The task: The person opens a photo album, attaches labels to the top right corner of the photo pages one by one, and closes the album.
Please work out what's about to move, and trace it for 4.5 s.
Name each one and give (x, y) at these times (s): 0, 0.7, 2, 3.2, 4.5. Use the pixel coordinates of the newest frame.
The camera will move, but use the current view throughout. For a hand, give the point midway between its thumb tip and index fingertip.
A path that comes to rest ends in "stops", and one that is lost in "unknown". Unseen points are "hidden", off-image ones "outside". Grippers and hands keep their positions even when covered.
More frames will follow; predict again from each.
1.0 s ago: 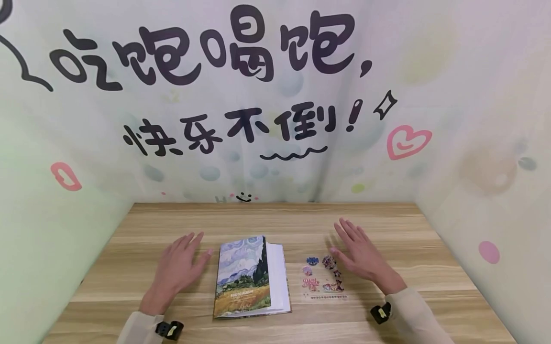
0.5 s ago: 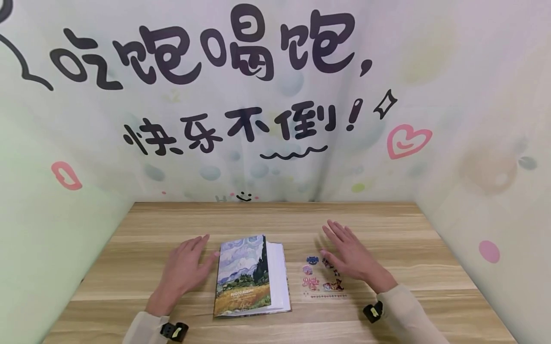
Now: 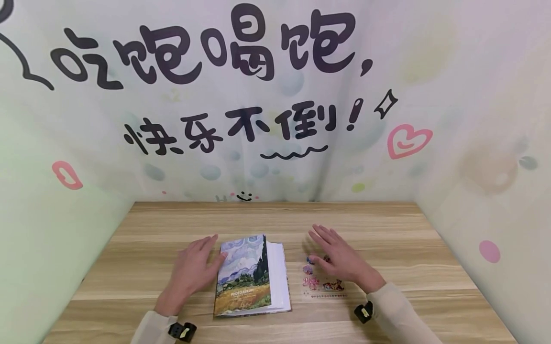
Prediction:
left hand: (221, 244) (235, 247) (260, 251) (269, 253) (256, 242)
right hand: (309, 244) (293, 252) (271, 261) (269, 268) (268, 269)

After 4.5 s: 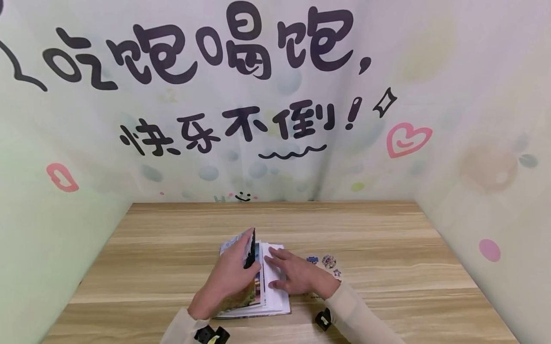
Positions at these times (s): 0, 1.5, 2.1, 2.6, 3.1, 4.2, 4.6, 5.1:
photo album with painted landscape cover: (250, 276) (241, 277) (230, 276) (224, 276) (222, 277) stops
left hand: (254, 244) (205, 234) (187, 239) (175, 244) (171, 246) (172, 257) stops

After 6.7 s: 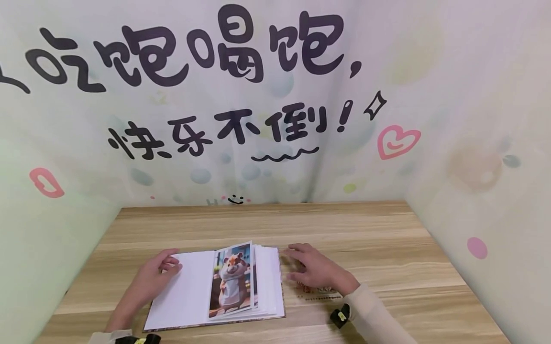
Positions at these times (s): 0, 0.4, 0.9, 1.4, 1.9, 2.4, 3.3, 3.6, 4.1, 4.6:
clear cartoon sticker sheet: (318, 288) (318, 288) (318, 288) (317, 279) (320, 277) (320, 275) (320, 275) (319, 277) (318, 282) (322, 284)
left hand: (181, 258) (188, 259) (199, 260) (209, 260) (221, 262) (225, 264) (235, 267) (242, 270) (259, 268) (269, 267)
right hand: (285, 263) (296, 261) (303, 261) (305, 261) (305, 259) (306, 255) (305, 254) (305, 256) (306, 256) (306, 251)

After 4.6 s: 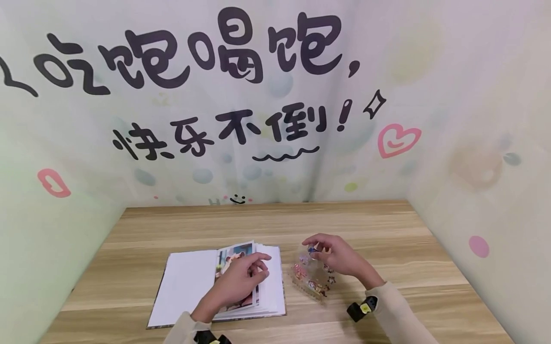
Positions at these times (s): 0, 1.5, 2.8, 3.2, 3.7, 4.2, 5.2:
clear cartoon sticker sheet: (312, 274) (293, 290) (284, 293) (284, 295) (286, 297) stops
small blue sticker: (313, 251) (294, 270) (292, 275) (292, 274) (292, 276) (292, 278) (292, 281)
left hand: (269, 265) (285, 260) stops
right hand: (306, 250) (288, 269) (286, 269) (288, 270) (287, 271) (288, 273) (289, 276)

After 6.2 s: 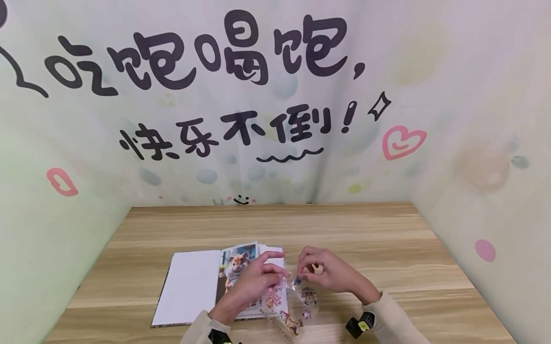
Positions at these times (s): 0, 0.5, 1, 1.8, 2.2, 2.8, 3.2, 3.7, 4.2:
clear cartoon sticker sheet: (290, 301) (289, 296) (287, 292) (290, 297) (293, 293) (300, 291) (306, 286) (309, 285) (312, 288)
small blue sticker: (296, 282) (298, 276) (296, 273) (301, 266) (300, 265) (300, 264) (302, 263) (305, 260) (307, 259)
right hand: (298, 277) (300, 273) (301, 270) (307, 263) (306, 262) (306, 261) (307, 259) (309, 257) (311, 256)

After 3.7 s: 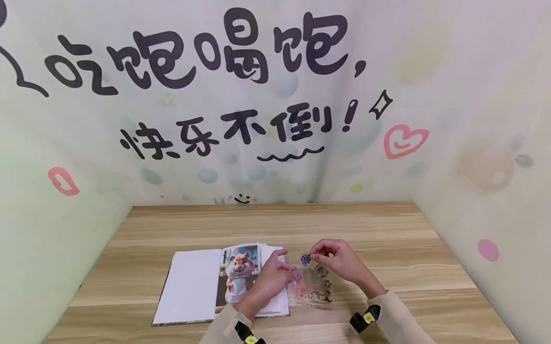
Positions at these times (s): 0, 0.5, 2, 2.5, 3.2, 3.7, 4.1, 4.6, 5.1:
small blue sticker: (306, 259) (307, 259) (304, 257) (299, 257) (290, 250) (277, 250) (266, 250) (254, 250) (251, 252)
left hand: (292, 263) (291, 260) (252, 256) (248, 266) (253, 277) stops
right hand: (310, 257) (312, 256) (308, 254) (304, 254) (294, 248) (280, 248) (270, 246) (258, 246) (254, 248)

